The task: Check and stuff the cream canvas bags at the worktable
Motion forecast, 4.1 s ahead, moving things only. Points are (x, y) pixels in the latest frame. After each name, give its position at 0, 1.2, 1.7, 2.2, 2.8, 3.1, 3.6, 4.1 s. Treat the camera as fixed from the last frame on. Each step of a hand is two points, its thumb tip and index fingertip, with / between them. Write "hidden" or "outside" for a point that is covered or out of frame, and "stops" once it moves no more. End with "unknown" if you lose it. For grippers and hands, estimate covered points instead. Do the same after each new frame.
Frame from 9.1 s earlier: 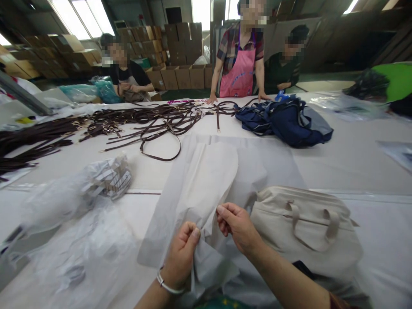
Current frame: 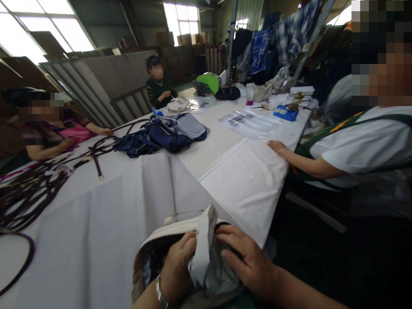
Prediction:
cream canvas bag: (169, 262) (182, 235) (165, 246) (151, 253) (141, 264) (138, 275) (156, 264) (155, 259)
white stuffing paper sheet: (207, 256) hidden hidden hidden (152, 253) (123, 277) (172, 254) hidden
right hand: (225, 255)/(215, 237) (215, 240)/(209, 238) (198, 261)/(194, 262) (195, 214)/(195, 214) (197, 216)/(197, 215) (197, 222)/(195, 223) (209, 238)/(196, 234) (203, 223)/(202, 225)

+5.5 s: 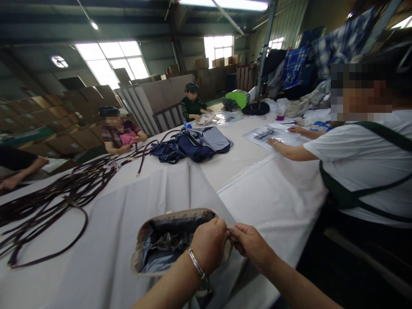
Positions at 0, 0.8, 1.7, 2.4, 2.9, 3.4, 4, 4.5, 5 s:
cream canvas bag: (180, 251) (183, 257) (182, 258) (209, 260) (208, 261) (204, 257) (208, 273) (186, 261) (181, 268)
left hand: (226, 232)/(224, 235) (209, 255)/(198, 266) (214, 271)/(213, 277) (166, 236)/(168, 242) (151, 249)/(158, 253) (147, 257)/(152, 259) (154, 244)/(155, 248) (158, 296)/(152, 268) unknown
right hand: (229, 225)/(231, 238) (223, 248)/(240, 261) (210, 265)/(214, 272) (253, 244)/(260, 253) (245, 238)/(242, 225) (223, 236)/(222, 223) (219, 206)/(221, 203) (214, 255)/(207, 237) (195, 249)/(197, 250)

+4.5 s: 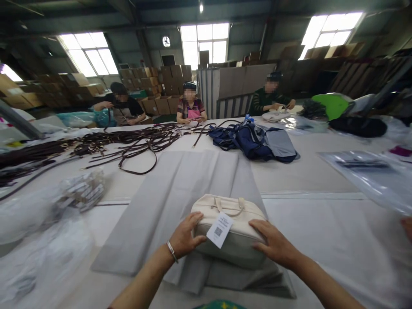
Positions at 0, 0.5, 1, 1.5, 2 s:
cream canvas bag: (229, 230) (225, 232) (242, 213) (234, 219) (232, 217)
right hand: (254, 243)/(250, 225) (242, 226)/(242, 228) (227, 269)/(226, 270) (255, 226)/(256, 226) (248, 207)/(251, 211)

